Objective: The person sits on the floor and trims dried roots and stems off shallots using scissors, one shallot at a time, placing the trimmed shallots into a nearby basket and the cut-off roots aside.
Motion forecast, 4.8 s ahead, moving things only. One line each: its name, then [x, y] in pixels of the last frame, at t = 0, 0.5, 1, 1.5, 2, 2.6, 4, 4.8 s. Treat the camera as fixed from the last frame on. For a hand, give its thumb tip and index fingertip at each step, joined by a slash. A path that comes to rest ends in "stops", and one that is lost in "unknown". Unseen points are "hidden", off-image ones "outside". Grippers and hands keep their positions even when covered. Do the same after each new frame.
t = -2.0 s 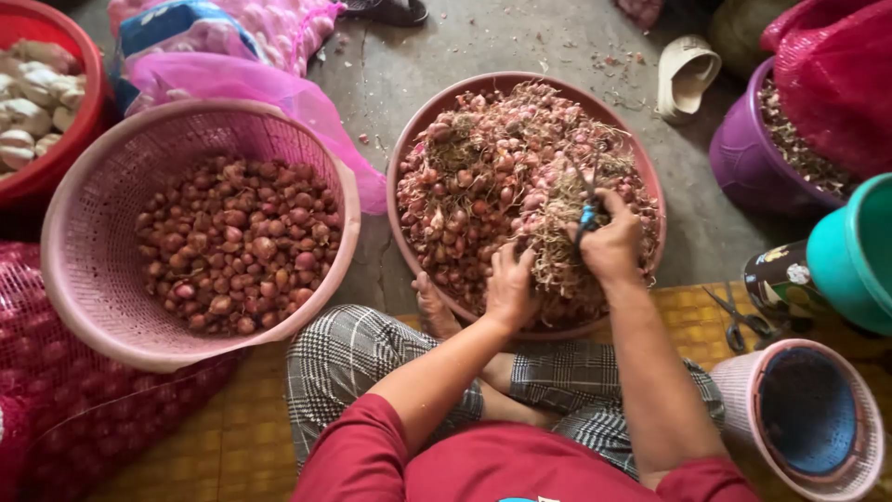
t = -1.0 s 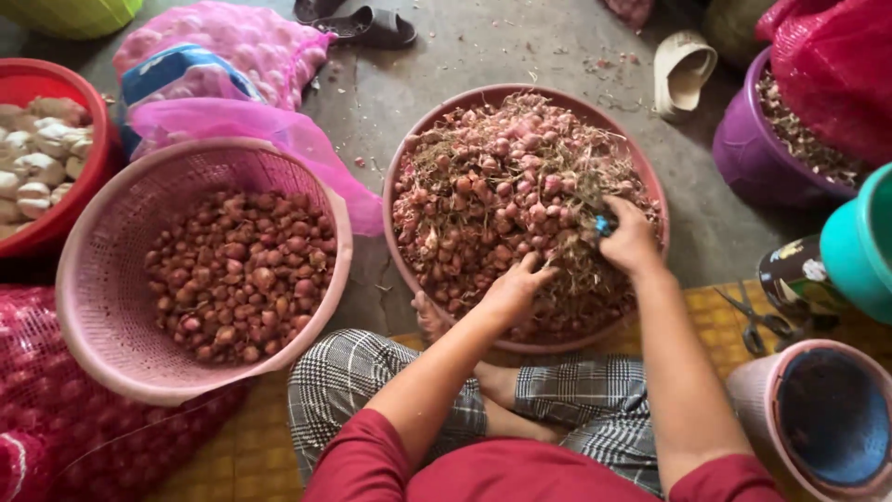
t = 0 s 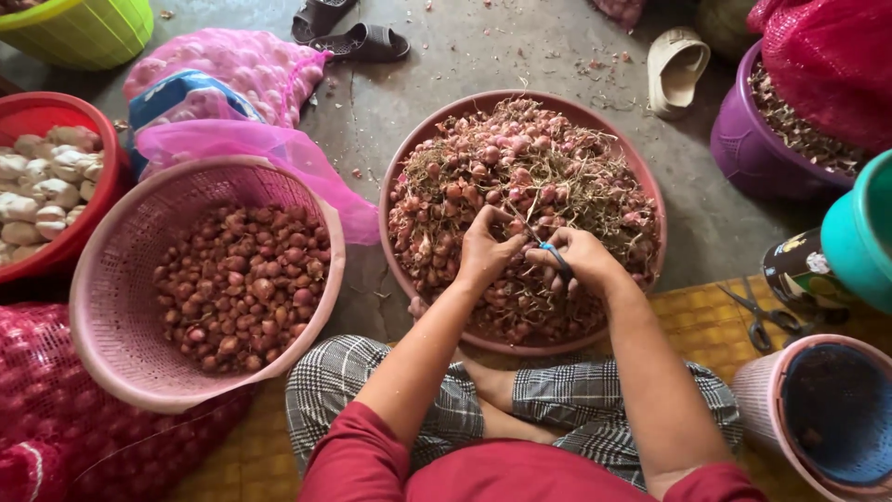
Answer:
blue-handled scissors: [548, 248] [593, 264] [557, 271] [568, 270] [573, 271] [556, 280] [593, 282] [573, 293]
small red shallot: [516, 229] [533, 231] [519, 239] [527, 247] [547, 260] [536, 268] hidden hidden
left hand: [525, 234]/[510, 222] [535, 229]/[530, 220] [531, 246]/[523, 239] [509, 240]/[512, 242] [538, 263]/[539, 258] [526, 268]/[526, 270] [531, 229]/[518, 214] [515, 241]/[510, 239]
right hand: [531, 254]/[547, 255] [577, 266]/[583, 264] [542, 276]/[551, 276] [548, 271]/[571, 244] [551, 265]/[573, 245] [543, 271]/[560, 249] [576, 290]/[592, 277] [556, 301]/[567, 293]

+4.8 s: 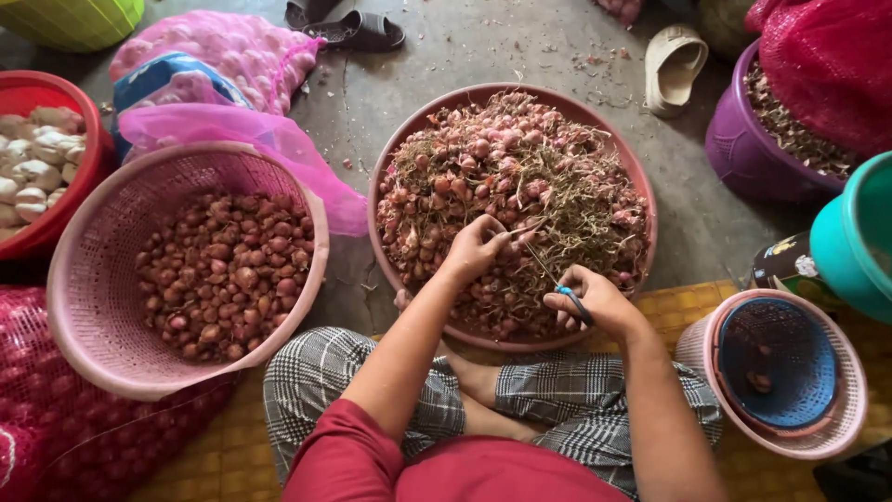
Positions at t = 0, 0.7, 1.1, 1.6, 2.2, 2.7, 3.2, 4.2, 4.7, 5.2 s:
blue-handled scissors: [563, 290] [573, 272] [567, 283] [569, 274] [559, 296] [567, 275] [567, 292] [564, 271] [557, 303] [541, 291]
small red shallot: [507, 243] [526, 235] [515, 240] hidden hidden hidden hidden hidden hidden hidden
small red shallot: hidden hidden hidden hidden [501, 254] [522, 232] [511, 239] hidden hidden hidden
left hand: [507, 236]/[502, 234] [524, 229]/[510, 239] [525, 247]/[515, 242] [496, 228]/[487, 228] [509, 262]/[496, 253] [520, 230]/[505, 230] [515, 244]/[505, 242] [391, 217]/[361, 191] [495, 255]/[485, 249] [497, 259]/[498, 254]
right hand: [546, 297]/[557, 290] [555, 278]/[566, 273] [551, 291]/[562, 284] [548, 280]/[558, 270] [545, 306]/[554, 301] [548, 279]/[558, 274] [553, 300]/[558, 294] [546, 274]/[558, 266] [542, 313]/[547, 304] [524, 301]/[536, 293]

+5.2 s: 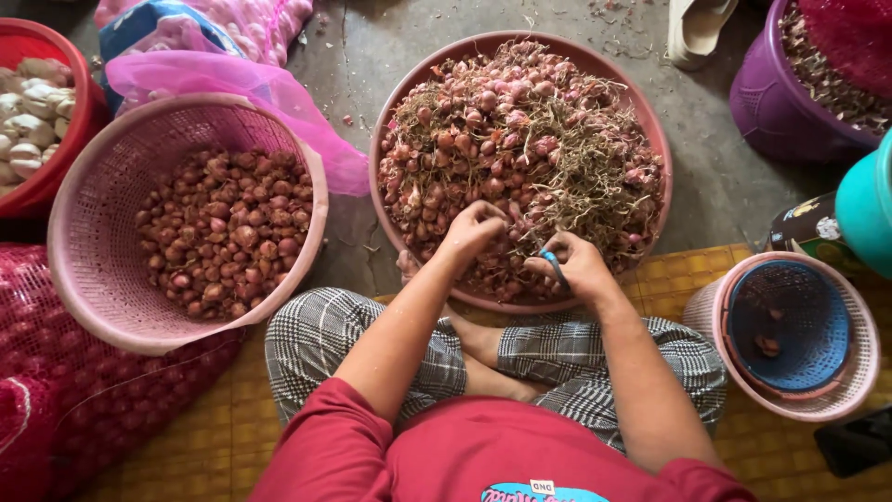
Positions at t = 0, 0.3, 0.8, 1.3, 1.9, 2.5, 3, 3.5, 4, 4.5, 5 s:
blue-handled scissors: [548, 255] [556, 254] [541, 265] [553, 256] [540, 263] [554, 284] [553, 265] [519, 263] [514, 261] [548, 250] [558, 250]
small red shallot: hidden [512, 200] [505, 238] hidden hidden hidden hidden hidden hidden hidden hidden
small red shallot: hidden hidden hidden [497, 192] [502, 236] [501, 244] hidden hidden hidden hidden hidden
left hand: [503, 222]/[505, 217] [506, 217]/[516, 207] [516, 239]/[513, 244] [492, 213]/[504, 200] [508, 235]/[498, 234] [506, 251]/[498, 247] [486, 220]/[482, 214] [489, 230]/[477, 217] [491, 230]/[487, 218] [480, 207]/[474, 196] [492, 197]/[491, 183]
right hand: [530, 265]/[543, 257] [539, 264]/[550, 255] [527, 271]/[534, 271] [540, 264]/[548, 260] [523, 270]/[534, 264] [537, 296]/[548, 287] [534, 270]/[545, 262] [503, 271]/[523, 270] [497, 270]/[521, 264] [524, 258]/[543, 251] [537, 254]/[549, 251]

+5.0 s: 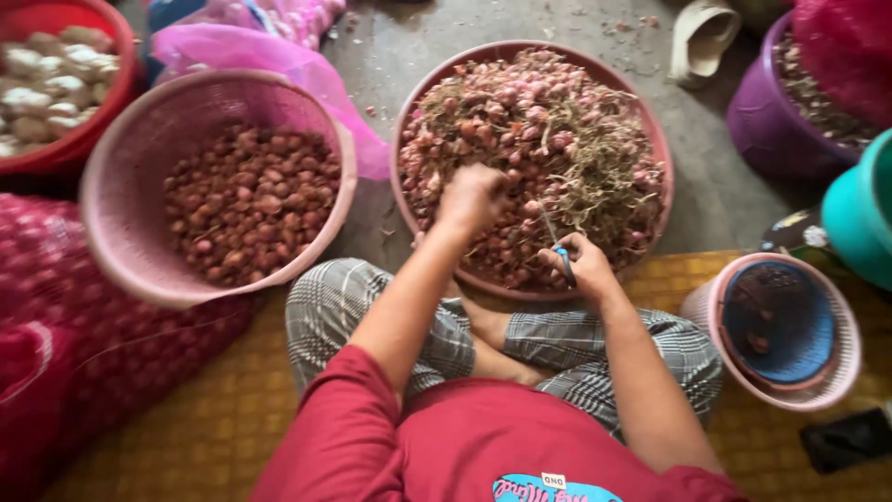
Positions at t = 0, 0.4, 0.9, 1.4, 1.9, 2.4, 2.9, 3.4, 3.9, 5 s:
blue-handled scissors: [560, 251] [551, 262] [552, 268] [553, 264] [575, 277] [564, 280] [596, 261] [581, 284] [583, 283] [576, 271]
small red shallot: hidden hidden hidden hidden [528, 231] [528, 247] [520, 214] hidden hidden hidden
left hand: [500, 197]/[500, 183] [522, 231]/[511, 218] [524, 229]/[514, 227] [528, 235]/[520, 231] [540, 240]/[529, 221] [539, 252]/[530, 249] [528, 212]/[518, 219] [527, 234]/[518, 229] [527, 237]/[526, 226] [543, 224]/[541, 208]
right hand: [541, 253]/[552, 252] [533, 269]/[548, 264] [537, 271]/[546, 278] [537, 268]/[548, 271] [562, 279]/[569, 282] [548, 285]/[560, 287] [580, 259]/[587, 266] [568, 288]/[573, 289] [568, 287]/[572, 288] [562, 275]/[568, 276]

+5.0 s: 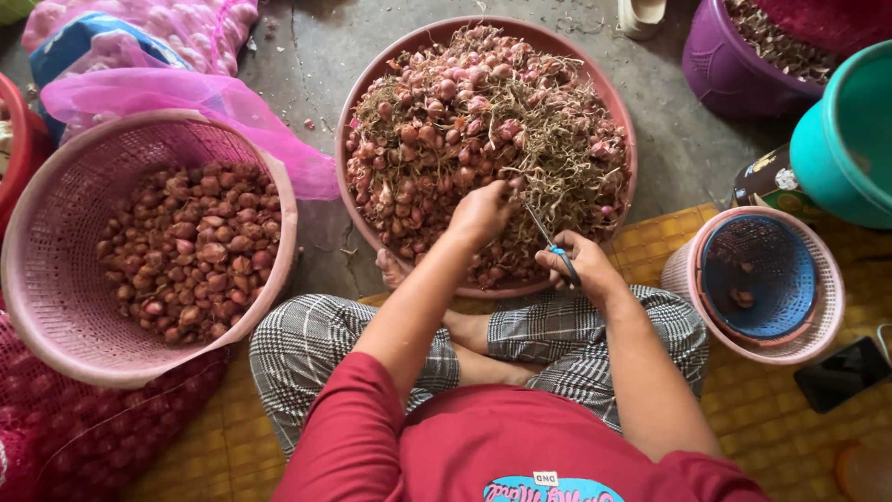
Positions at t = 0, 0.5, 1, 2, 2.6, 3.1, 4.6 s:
blue-handled scissors: [555, 248] [543, 244] [551, 244] [552, 237] [566, 221] [593, 236] [567, 164]
clump of shallots with dried stems: hidden hidden hidden hidden [548, 208] [554, 218] [524, 176]
small red shallot: [516, 185] [504, 215] [494, 188] hidden hidden hidden hidden
left hand: [514, 206]/[510, 189] [513, 223]/[506, 214] [498, 183]/[494, 190] [511, 208]/[501, 201] [331, 173]/[293, 145] [528, 245]/[537, 240] [539, 269]/[557, 230]
right hand: [541, 255]/[548, 254] [526, 252]/[537, 244] [537, 250]/[543, 250] [532, 243]/[544, 240] [547, 218]/[558, 216] [563, 238]/[576, 226] [543, 158]/[546, 118]

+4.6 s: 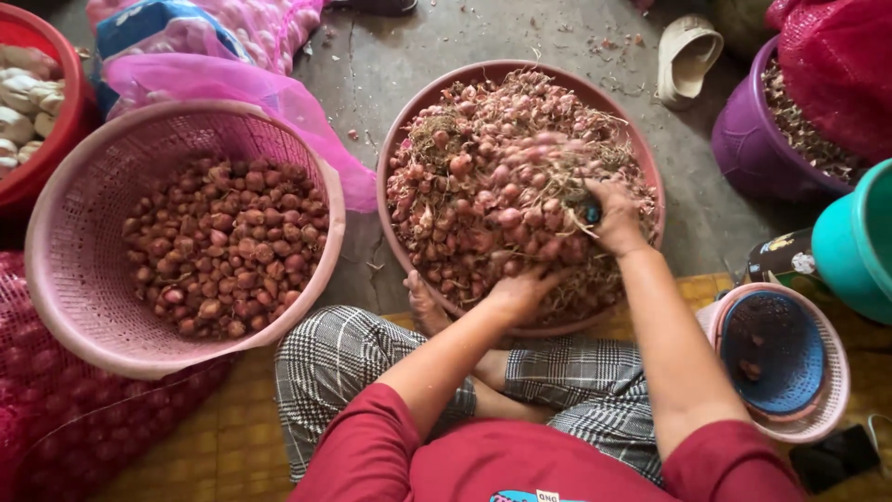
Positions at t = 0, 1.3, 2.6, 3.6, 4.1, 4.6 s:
blue-handled scissors: [591, 212] [550, 252] [597, 256] [602, 273] [584, 257] [595, 239]
small red shallot: hidden [521, 222] [550, 217] hidden hidden hidden
left hand: [546, 308]/[568, 273] [523, 226]/[515, 224] [556, 220]/[534, 213] [558, 234]/[542, 217] [550, 225]/[539, 213] [503, 200]/[500, 196]
right hand: [568, 203]/[578, 166] [536, 258]/[546, 258] [579, 261]/[590, 257] [590, 277]/[597, 276] [569, 264]/[580, 263] [579, 244]/[587, 240]

